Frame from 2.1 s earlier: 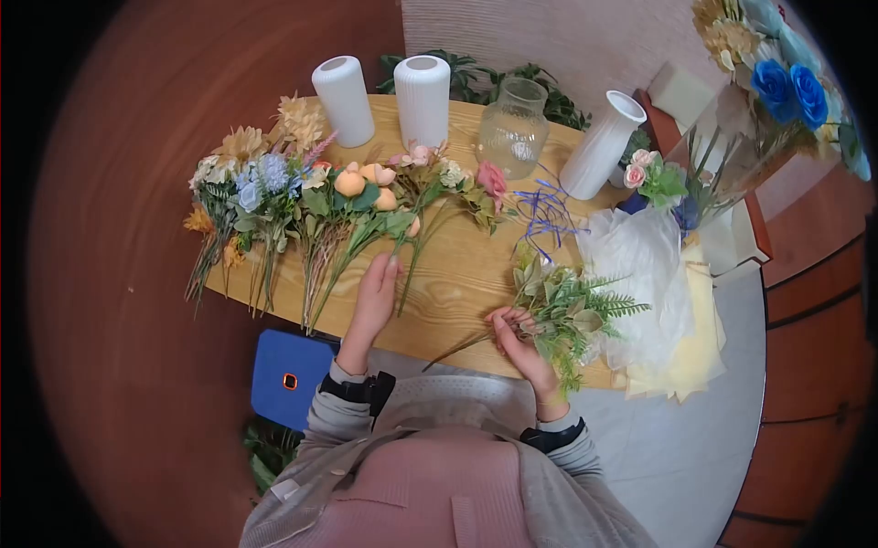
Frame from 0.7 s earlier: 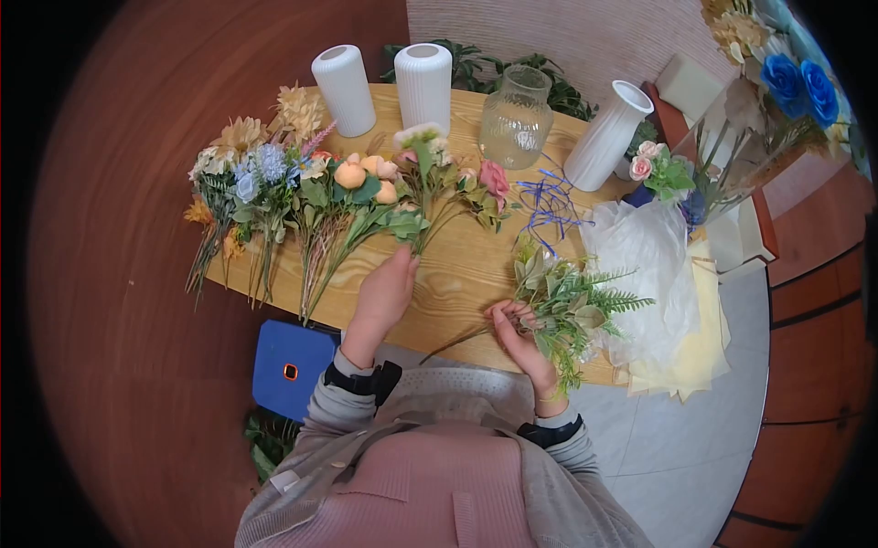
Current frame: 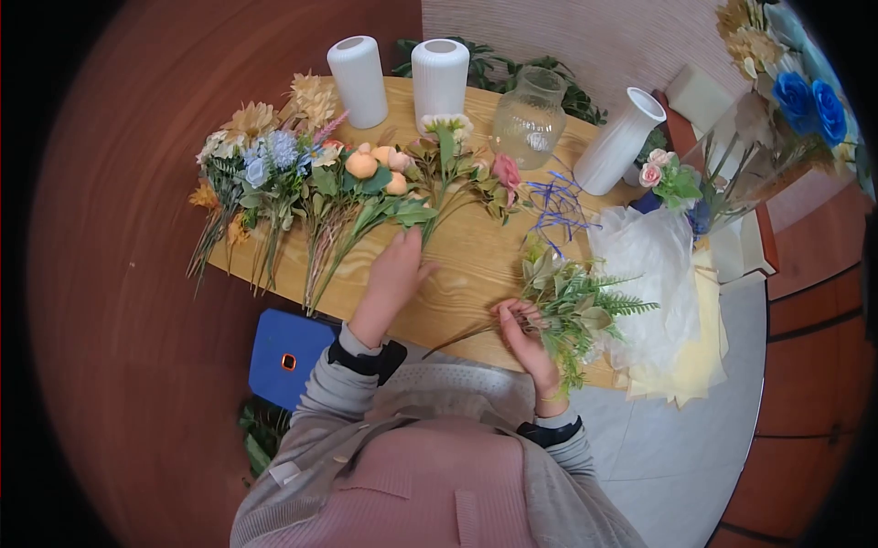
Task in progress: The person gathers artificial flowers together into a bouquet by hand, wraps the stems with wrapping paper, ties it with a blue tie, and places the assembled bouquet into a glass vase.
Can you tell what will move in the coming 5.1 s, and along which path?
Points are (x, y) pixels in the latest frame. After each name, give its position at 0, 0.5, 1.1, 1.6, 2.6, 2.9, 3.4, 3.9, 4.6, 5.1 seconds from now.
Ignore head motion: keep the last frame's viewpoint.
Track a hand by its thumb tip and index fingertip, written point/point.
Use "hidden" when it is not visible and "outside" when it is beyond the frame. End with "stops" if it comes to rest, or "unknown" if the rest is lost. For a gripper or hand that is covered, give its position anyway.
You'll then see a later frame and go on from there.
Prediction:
white flower and fern bunch: (571, 304) (570, 302) (572, 299) (573, 273) (542, 318) (551, 324) (600, 349) (592, 362) (625, 368) (605, 348)
peach peony bunch: (373, 189) (374, 190) (344, 160) (444, 176) (442, 280) (466, 299) (539, 291) (521, 307) (563, 331) (548, 314)
left hand: (423, 253)/(415, 237) (346, 257)/(332, 251) (324, 235)/(320, 236) (380, 250)/(368, 240) (421, 306)/(442, 276) (445, 281)/(474, 257) (452, 281)/(451, 251) (472, 324)/(498, 299) (473, 314)/(476, 315) (310, 255)/(295, 241)
right hand: (498, 313)/(495, 313) (501, 310)/(496, 311) (505, 307)/(498, 306) (504, 285)/(498, 260) (480, 296)/(506, 251) (502, 312)/(528, 270) (503, 281)/(529, 247) (510, 267)/(534, 236) (465, 301)/(485, 272) (491, 289)/(510, 255)

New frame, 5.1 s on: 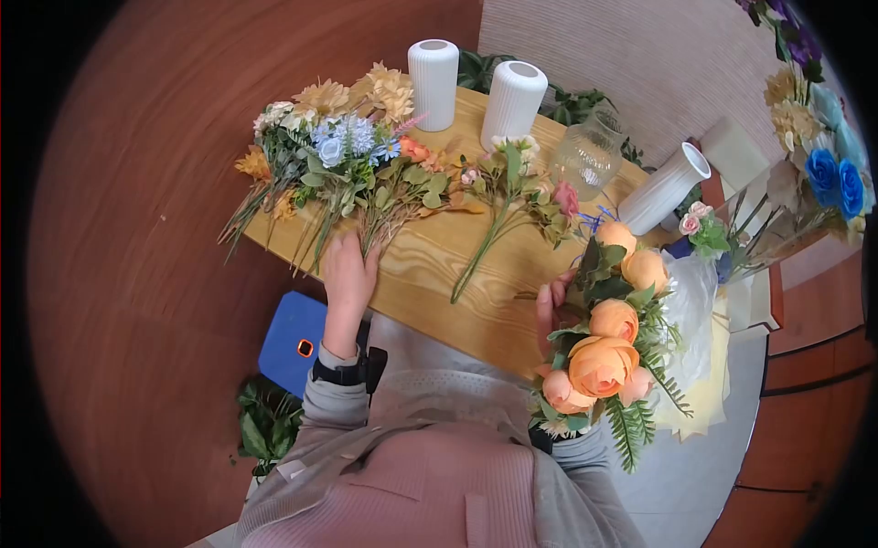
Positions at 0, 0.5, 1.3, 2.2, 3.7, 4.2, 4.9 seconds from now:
white flower and fern bunch: (650, 370) (662, 365) (664, 365) (659, 364) (669, 365) (670, 363) (680, 372)
peach peony bunch: (604, 336) (614, 334) (616, 336) (612, 337) (625, 338) (623, 335) (630, 334)
small orange flower sprig with olive leaves: (409, 181) (426, 166) (457, 180) (450, 177) stops
light blue flower bunch: (343, 156) (343, 156) (343, 156) (325, 139) (268, 152) (412, 169) (423, 174)
pink lavender sprig: (405, 129) (405, 129) hidden (373, 120) (372, 167) stops
left hand: (369, 246)/(356, 229) (379, 239)/(376, 221) (422, 254)/(420, 228) (329, 223)/(333, 217) (320, 228)/(333, 219) (386, 244)/(384, 235) (393, 258)/(404, 257)
right hand: (562, 307)/(579, 279) (558, 307)/(577, 278) (601, 293)/(582, 282) (604, 315)/(595, 280) (602, 359)/(604, 282) (569, 310)/(588, 287) (563, 324)/(584, 291)

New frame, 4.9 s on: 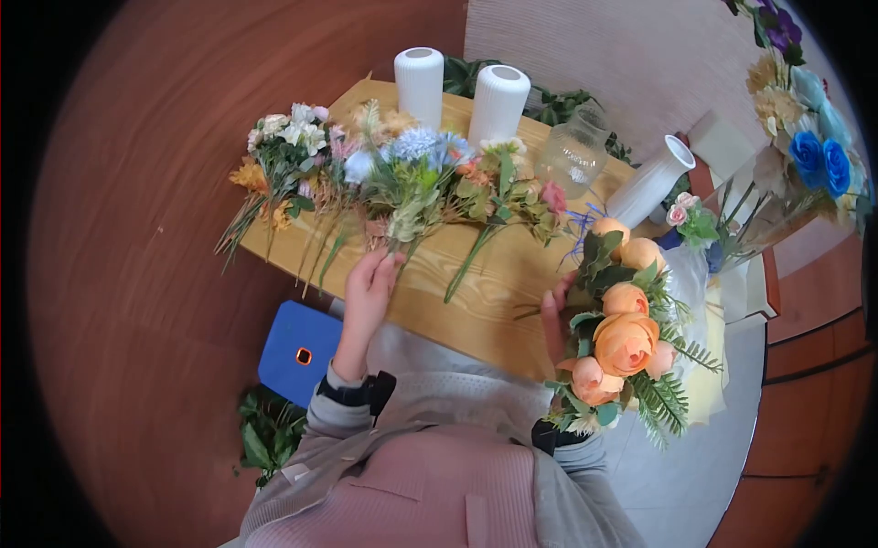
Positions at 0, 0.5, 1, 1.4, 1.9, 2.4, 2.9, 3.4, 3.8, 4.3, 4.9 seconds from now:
white flower and fern bunch: (672, 356) (620, 271) (606, 249) (625, 258) (649, 271) (625, 253) (609, 239) (602, 236) (600, 232) (604, 232) (605, 241)
peach peony bunch: (620, 322) (560, 266) (556, 245) (569, 258) (601, 266) (573, 254) (556, 246) (547, 242) (546, 242) (550, 240) (554, 245)
light blue flower bunch: (412, 178) (470, 193) (468, 215) (481, 227) (502, 228) (474, 224) (455, 217) stops
tan dahlia stem: (381, 123) (381, 123) (381, 123) (390, 104) (285, 32) (213, 73) (266, 94) (264, 93) (299, 100) (268, 85) (305, 103)
left hand: (386, 261)/(397, 259) (461, 298)/(455, 279) (406, 194)/(422, 200) (407, 160)/(415, 151) (282, 86)/(299, 72) (220, 138)/(230, 132) (256, 157)/(261, 162) (260, 148)/(258, 150) (281, 167)/(271, 170) (262, 148)/(269, 158) (247, 158)/(247, 163)
right hand: (554, 316)/(573, 283) (491, 291)/(499, 272) (488, 290)/(494, 290) (506, 307)/(510, 303) (528, 308)/(532, 304) (502, 302)/(508, 294) (488, 298)/(494, 294) (484, 293)/(485, 292) (482, 297)/(489, 289) stops

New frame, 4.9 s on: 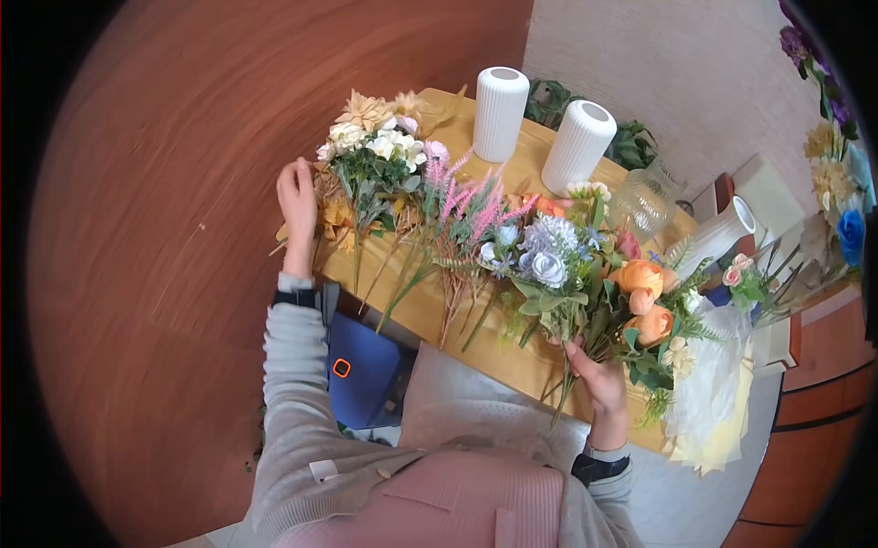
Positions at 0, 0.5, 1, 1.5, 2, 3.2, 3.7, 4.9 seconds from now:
white flower and fern bunch: (686, 310) (714, 316) (686, 292) (721, 324) (726, 335) (714, 328) (718, 334) (733, 365)
peach peony bunch: (639, 307) (667, 314) (637, 285) (684, 315) (683, 325) (667, 319) (672, 322) (692, 347)
light blue flower bunch: (546, 266) (606, 268) (631, 258) (617, 264) (595, 224) (566, 232) stops
cream rose bunch: (373, 158) (373, 158) (373, 158) (373, 158) (373, 158) (360, 145) (327, 132) (510, 320)
left hand: (312, 161)/(310, 166) (349, 209)/(339, 181) (534, 330)/(540, 304) (512, 308)/(512, 295) (505, 289)/(503, 272) (336, 220)/(326, 203) (358, 234)/(357, 216) (532, 350)/(535, 326)
right hand: (568, 346)/(574, 341) (587, 338)/(590, 329) (549, 302)/(550, 295) (618, 324)/(623, 315) (619, 334)/(622, 329) (605, 339)/(611, 327) (609, 344)/(615, 330) (623, 360)/(629, 340)

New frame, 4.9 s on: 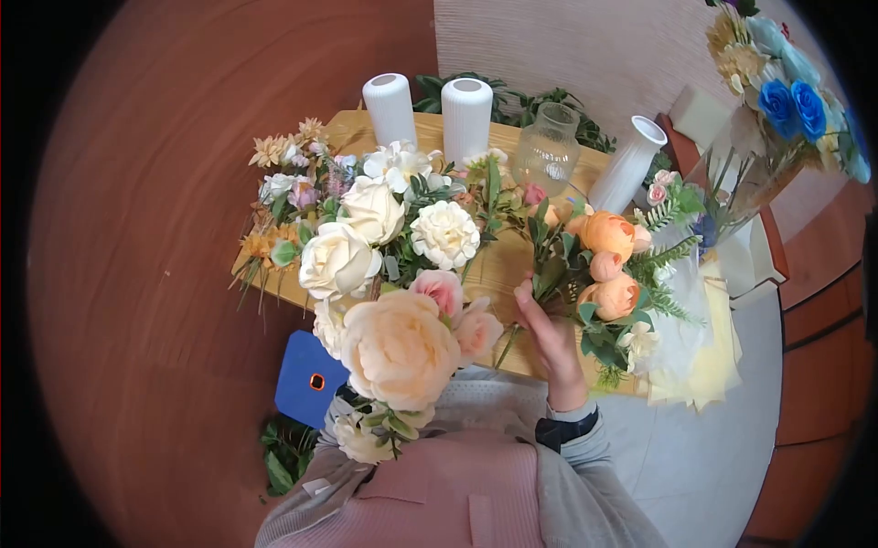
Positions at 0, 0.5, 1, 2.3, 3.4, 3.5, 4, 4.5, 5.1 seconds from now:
white flower and fern bunch: (656, 274) (672, 295) (632, 307) hidden hidden hidden hidden hidden (626, 352)
peach peony bunch: (598, 267) (624, 275) (580, 286) hidden hidden hidden hidden hidden (579, 326)
cream rose bunch: (391, 281) (404, 187) (460, 204) (495, 253) hidden hidden hidden (519, 274) (510, 279)
left hand: (425, 306)/(427, 285) (432, 261)/(425, 249) (477, 277)/(460, 256) (474, 346)/(478, 332) unknown
right hand: (519, 296)/(523, 276) (544, 281)/(550, 267) (554, 299)/(544, 284) unknown

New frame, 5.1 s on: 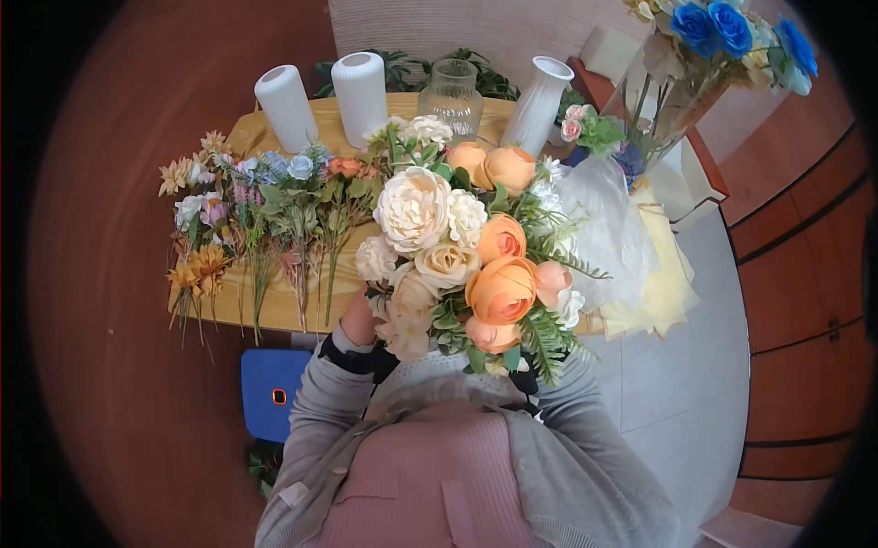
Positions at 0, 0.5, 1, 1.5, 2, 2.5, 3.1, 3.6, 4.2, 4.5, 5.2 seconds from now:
white flower and fern bunch: (560, 295) (548, 224) (605, 148) (603, 158) (628, 169) (632, 166) (611, 161) (580, 148) (428, 218) (423, 223) (426, 214)
peach peony bunch: (501, 277) (458, 228) (555, 168) (564, 176) (593, 183) (593, 182) (584, 179) (536, 161) (392, 212) (379, 217) (353, 188)
pink rose and cream flower bunch: (387, 142) (387, 142) (387, 142) (387, 142) (387, 142) (404, 163) (203, 157) (241, 178) stops
light blue flower bunch: (291, 189) (291, 189) (291, 189) (291, 189) (274, 180) (291, 179) stops
cream rose bunch: (423, 244) (377, 214) (460, 199) (485, 208) (507, 211) (513, 215) (500, 216) (465, 214) (376, 263) (368, 272) (355, 242)
left hand: (397, 284)/(414, 263) (397, 277)/(418, 254) (429, 260)/(413, 225) (340, 285)/(327, 243) (303, 250)/(300, 217) (395, 219)/(381, 221) (244, 223)/(228, 218) (266, 245)/(240, 223) (414, 274)/(429, 259) (433, 274)/(438, 256) (412, 273)/(434, 240)
right hand: (559, 268)/(494, 261) (530, 278)/(514, 272) (466, 256)/(469, 235) (481, 261)/(483, 240) (497, 260)/(502, 239) (514, 274)/(519, 254) (501, 270)/(506, 250) (486, 271)/(490, 251) (441, 279)/(442, 265) (437, 280)/(437, 276) (427, 279)/(422, 279)

